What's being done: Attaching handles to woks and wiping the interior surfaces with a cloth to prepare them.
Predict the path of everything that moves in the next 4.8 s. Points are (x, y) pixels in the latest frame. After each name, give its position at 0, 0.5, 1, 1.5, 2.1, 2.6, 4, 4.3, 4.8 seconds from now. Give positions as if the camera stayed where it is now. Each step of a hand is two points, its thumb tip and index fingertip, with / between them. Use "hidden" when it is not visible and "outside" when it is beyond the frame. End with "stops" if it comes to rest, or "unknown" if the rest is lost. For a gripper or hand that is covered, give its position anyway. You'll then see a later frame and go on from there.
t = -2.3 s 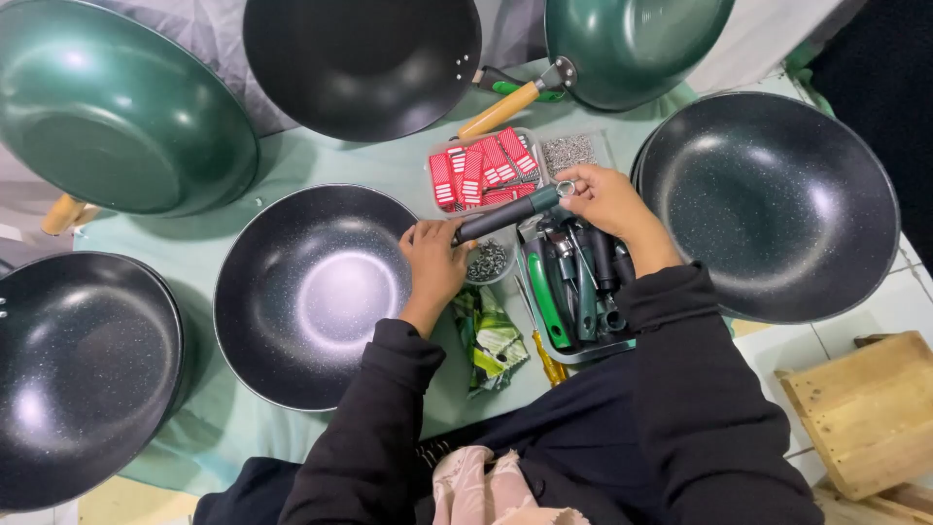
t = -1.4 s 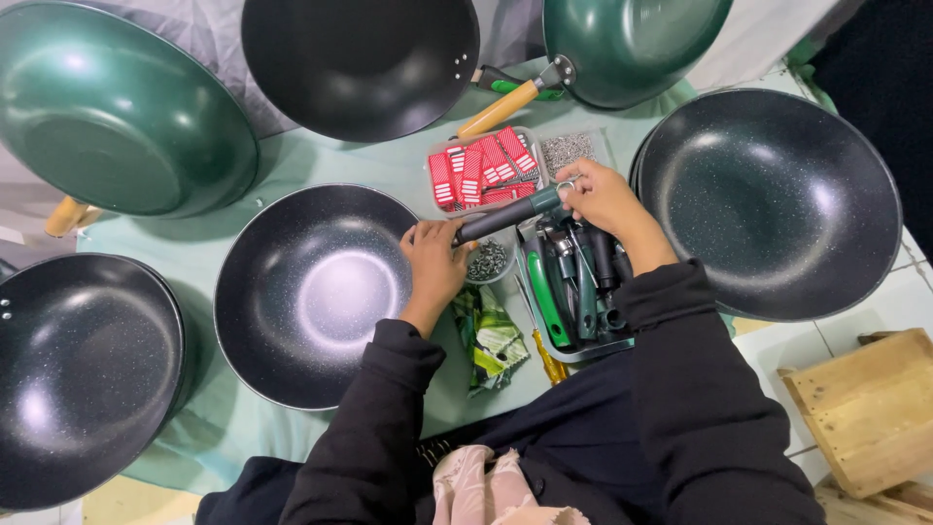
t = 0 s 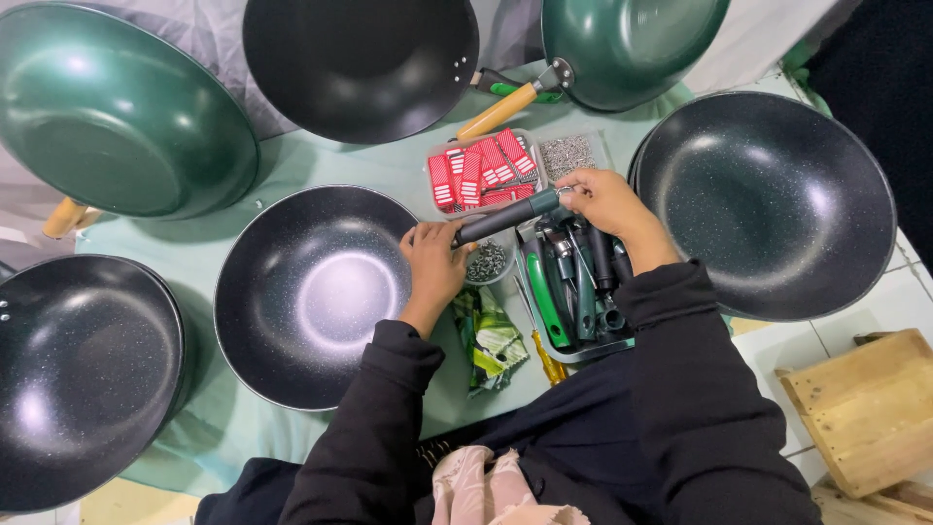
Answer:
left hand: (473, 244)/(461, 227) (472, 247)/(464, 228) (472, 244)/(461, 227) (474, 244)/(461, 226) (472, 248)/(461, 227) (447, 230)/(448, 218) (520, 168)/(497, 138) (519, 171)/(497, 139) (509, 138)/(501, 132)
right hand: (567, 198)/(559, 183) (561, 189)/(559, 192) (565, 199)/(558, 179) (560, 187)/(559, 197) (554, 181)/(565, 210) (573, 170)/(575, 184) (564, 175)/(560, 171) (566, 171)/(565, 170) (574, 140)/(564, 151)

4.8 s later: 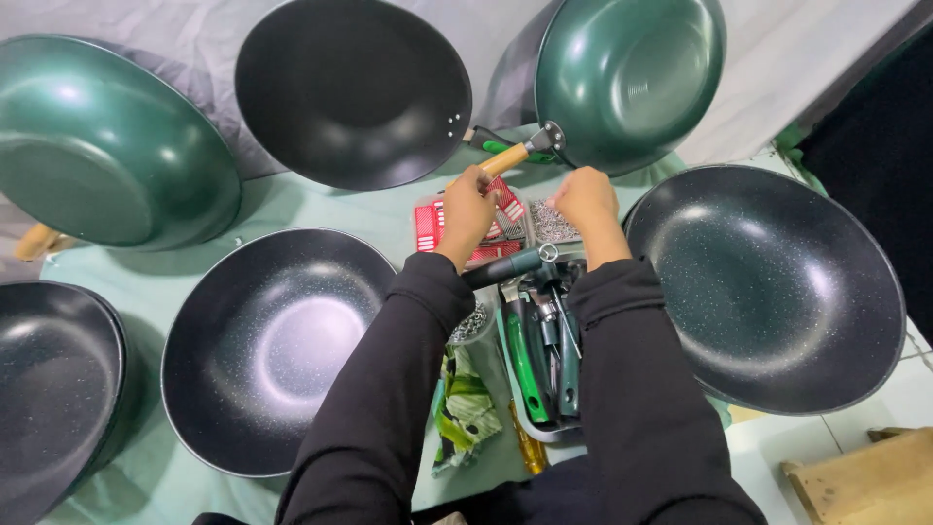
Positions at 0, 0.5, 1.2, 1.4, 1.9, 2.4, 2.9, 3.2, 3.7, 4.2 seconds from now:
red tag with white back: hidden (476, 208) (392, 331) (351, 374) (390, 381) (404, 421) (399, 410) (384, 390) (379, 380) (400, 390)
small silver ball chain: (554, 206) (551, 179) (461, 209) (419, 263) (398, 371) (396, 389) (403, 360) (407, 348) (407, 353) (394, 364)
left hand: (498, 191)/(490, 184) (486, 196)/(482, 188) (387, 312)/(385, 289) (345, 362)/(329, 344) (387, 385)/(378, 352) (397, 398)/(405, 392) (388, 382)/(400, 378) (397, 387)/(388, 364) (370, 373)/(384, 363) (395, 375)/(404, 370)
right hand: (562, 197)/(552, 207) (562, 173)/(560, 176) (474, 181)/(473, 189) (412, 235)/(415, 244) (413, 361)/(398, 357) (407, 385)/(388, 380) (419, 343)/(415, 343) (423, 331)/(417, 334) (418, 331)/(414, 331) (406, 344)/(402, 346)

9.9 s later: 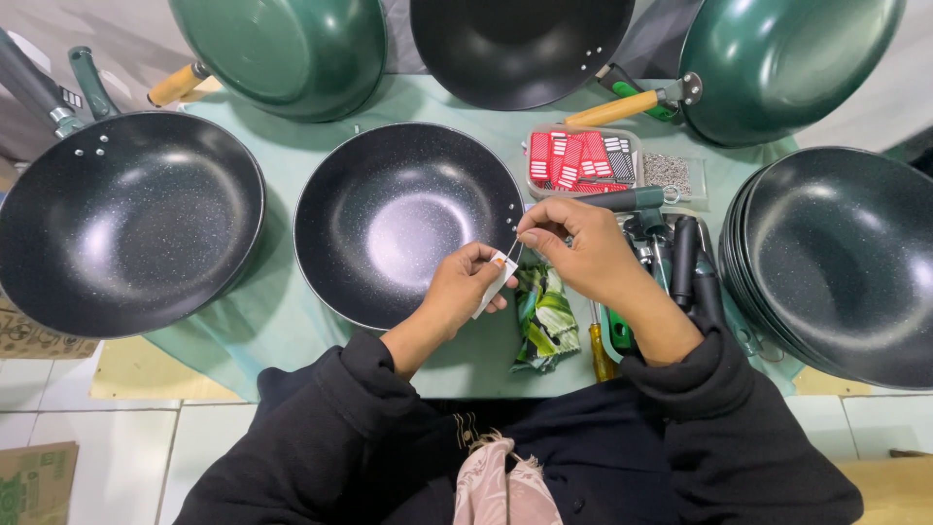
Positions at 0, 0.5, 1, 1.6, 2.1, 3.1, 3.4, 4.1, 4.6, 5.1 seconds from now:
red tag with white back: (496, 283) (496, 282) (496, 283) (494, 282) (496, 283) (496, 283) (497, 283) (496, 282) (492, 268) (493, 263)
left hand: (502, 264)/(505, 263) (502, 264)/(505, 263) (502, 263)/(505, 263) (501, 264)/(505, 263) (502, 264)/(506, 263) (502, 266)/(506, 263) (503, 268)/(507, 264) (504, 268)/(508, 263) (498, 261)/(504, 242) (492, 259)/(509, 221)
right hand: (523, 229)/(520, 231) (522, 230)/(519, 232) (520, 234)/(518, 236) (520, 232)/(518, 235) (521, 229)/(518, 232) (519, 233)/(517, 236) (520, 234)/(517, 235) (516, 240)/(512, 243) (512, 247)/(510, 242) (516, 235)/(511, 221)

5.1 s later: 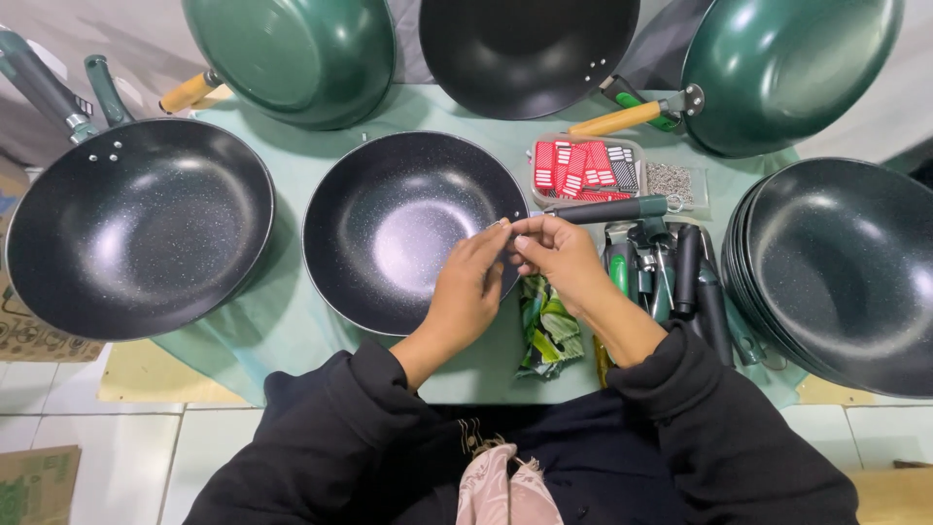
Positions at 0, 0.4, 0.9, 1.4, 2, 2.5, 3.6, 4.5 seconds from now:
red tag with white back: (495, 268) (496, 264) (498, 258) (487, 286) (487, 289) (498, 286) (492, 293) (508, 278)
small silver ball chain: hidden hidden hidden (487, 246) (487, 248) (501, 249) stops
left hand: (494, 265)/(512, 227) (497, 264)/(516, 230) (506, 263)/(512, 231) (478, 231)/(470, 225) (472, 226)/(471, 219) (498, 251)/(499, 243) stops
right hand: (518, 241)/(513, 228) (523, 236)/(517, 227) (516, 238)/(516, 228) (501, 259)/(500, 247) (502, 263)/(501, 252) (511, 245)/(509, 241) (509, 245)/(514, 227) (507, 251)/(512, 226)

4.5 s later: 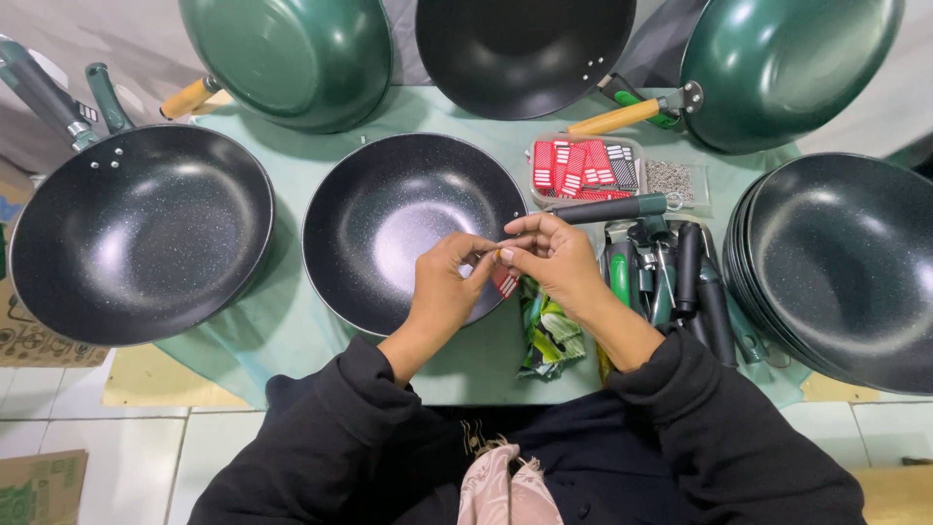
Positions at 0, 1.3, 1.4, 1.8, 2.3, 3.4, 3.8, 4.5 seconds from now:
red tag with white back: (504, 280) (527, 297) (547, 302) (615, 277) (631, 226) hidden hidden hidden
small silver ball chain: (499, 252) (536, 278) (550, 278) (612, 247) (643, 206) (642, 191) (642, 188) hidden
left hand: (494, 256)/(495, 251) (539, 279)/(536, 271) (555, 277)/(551, 266) (611, 241)/(608, 234) (638, 205)/(642, 202) (635, 195)/(633, 195) (631, 196)/(630, 196) (634, 184)/(634, 185)
right hand: (503, 253)/(508, 228) (535, 278)/(536, 264) (550, 277)/(550, 264) (616, 239)/(616, 229) (653, 205)/(649, 203) (636, 201)/(643, 186) (637, 200)/(642, 182) (633, 190)/(634, 183)

